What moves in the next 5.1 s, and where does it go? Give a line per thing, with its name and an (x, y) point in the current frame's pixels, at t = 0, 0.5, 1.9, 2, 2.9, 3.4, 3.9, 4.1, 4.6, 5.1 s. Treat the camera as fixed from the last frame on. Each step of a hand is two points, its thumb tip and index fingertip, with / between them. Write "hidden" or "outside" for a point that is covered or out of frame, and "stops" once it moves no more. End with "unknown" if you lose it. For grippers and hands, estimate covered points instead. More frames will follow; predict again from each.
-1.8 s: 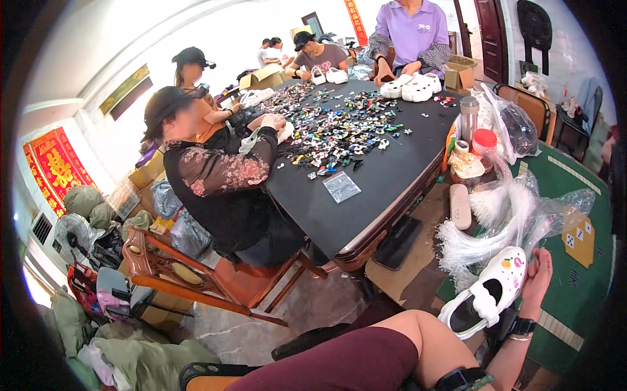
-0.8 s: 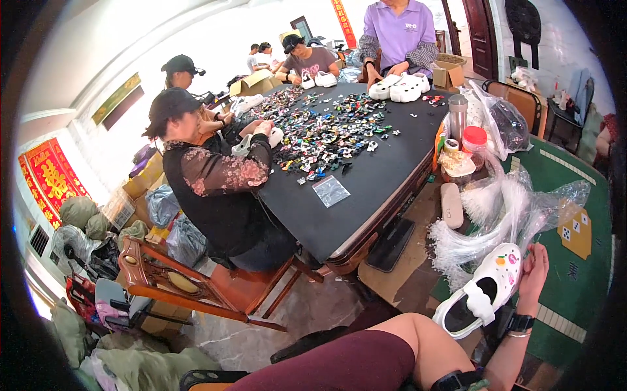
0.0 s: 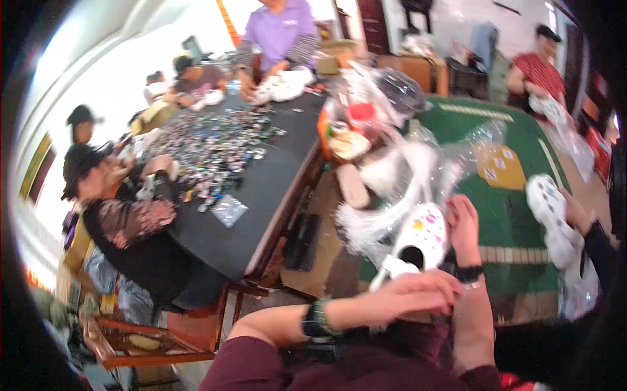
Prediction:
white clog with pink and yellow charms: (415, 250) (402, 255) (399, 254) (401, 254) (404, 256) (405, 256) (401, 255) stops
left hand: (441, 297)/(448, 306) (376, 288)/(380, 277) (376, 279)/(371, 249) (376, 280)/(372, 250) (380, 281)/(375, 252) (381, 283)/(376, 254) (377, 278)/(371, 251) stops

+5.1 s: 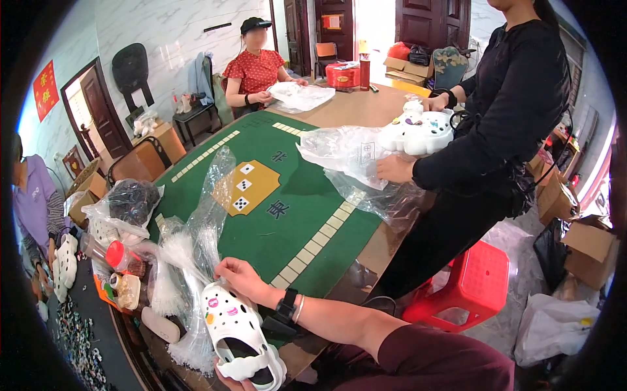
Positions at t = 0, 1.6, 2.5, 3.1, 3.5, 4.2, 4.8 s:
left hand: (241, 373)/(218, 362) (228, 341)/(208, 309) (427, 211)/(438, 198) (298, 290)/(305, 268) (265, 326)/(270, 304) (203, 379)/(189, 370) (225, 382)/(211, 374)
right hand: (217, 269)/(216, 274) (206, 272)/(206, 277) (212, 219)/(212, 222) (205, 270)/(206, 275) (208, 272)/(209, 277) (212, 272)/(212, 278) (215, 270)/(215, 275)

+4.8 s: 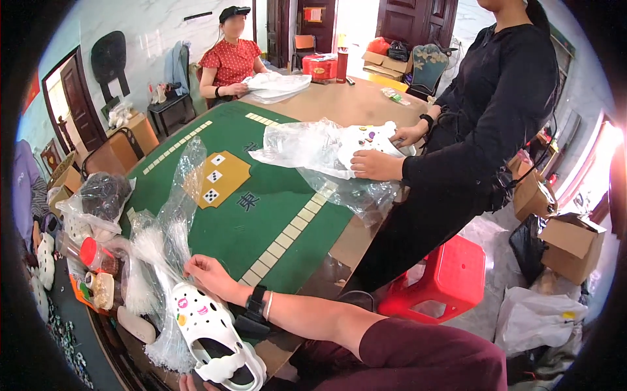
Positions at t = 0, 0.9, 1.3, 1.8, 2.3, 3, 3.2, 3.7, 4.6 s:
white clog with blue and rainbow charms: (370, 149) (370, 149) (370, 149) (370, 149) (370, 149) (372, 155) (361, 158) (390, 152) (369, 114)
thin clear plastic tag string: hidden (185, 268) (197, 249) (261, 197) (342, 122) hidden hidden hidden hidden
left hand: (203, 382)/(189, 375) (205, 380)/(195, 373) (206, 381)/(197, 374) (205, 379)/(200, 372) (208, 379)/(205, 372) (207, 378)/(203, 373) (207, 380)/(204, 376) (209, 368)/(205, 362) (208, 380)/(203, 375)
right hand: (185, 266)/(185, 272) (186, 267)/(188, 273) (197, 249)/(202, 251) (263, 189)/(264, 195) (338, 123)/(344, 121) (370, 142)/(371, 144) (362, 149)/(362, 152) (389, 141)/(390, 141) (376, 98)/(391, 98)

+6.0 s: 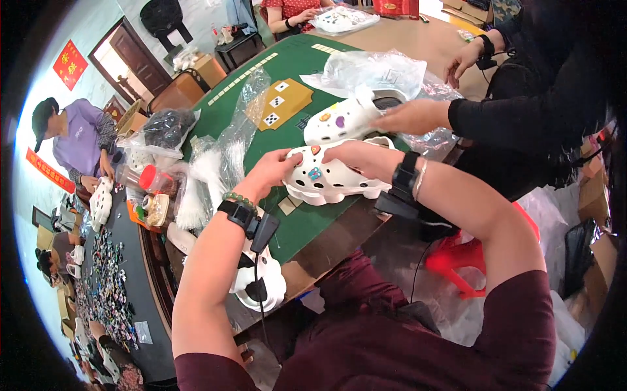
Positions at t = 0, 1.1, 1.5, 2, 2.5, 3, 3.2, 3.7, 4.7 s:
white clog with blue and rainbow charms: (338, 173) (335, 176) (334, 178) (333, 184) (333, 188) (334, 187) (332, 188) (334, 189) (328, 190)
left hand: (303, 157)/(301, 157) (296, 162)/(294, 158) (299, 165)/(296, 158) (297, 178)/(294, 164) (298, 183)/(290, 165) (294, 185)/(289, 163) (293, 188)/(289, 165) (293, 191)/(288, 166) (290, 193)/(273, 166)
right hand: (324, 160)/(322, 165) (315, 177)/(305, 174) (311, 171)/(305, 172) (312, 185)/(306, 181) (313, 192)/(312, 189) (315, 193)/(314, 188) (313, 197)/(309, 187) stops

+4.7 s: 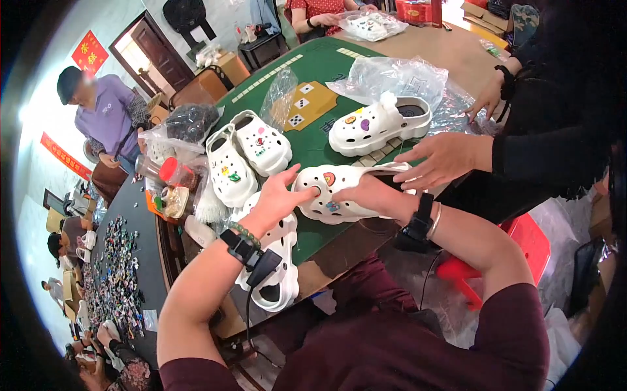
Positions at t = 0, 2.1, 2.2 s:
white clog with blue and rainbow charms: (351, 192) (408, 104) (406, 102)
left hand: (314, 192)/(298, 164) (179, 260)/(177, 249) (181, 264)/(179, 253)
right hand: (335, 200)/(330, 186) (408, 88)/(419, 86) (413, 85)/(423, 83)

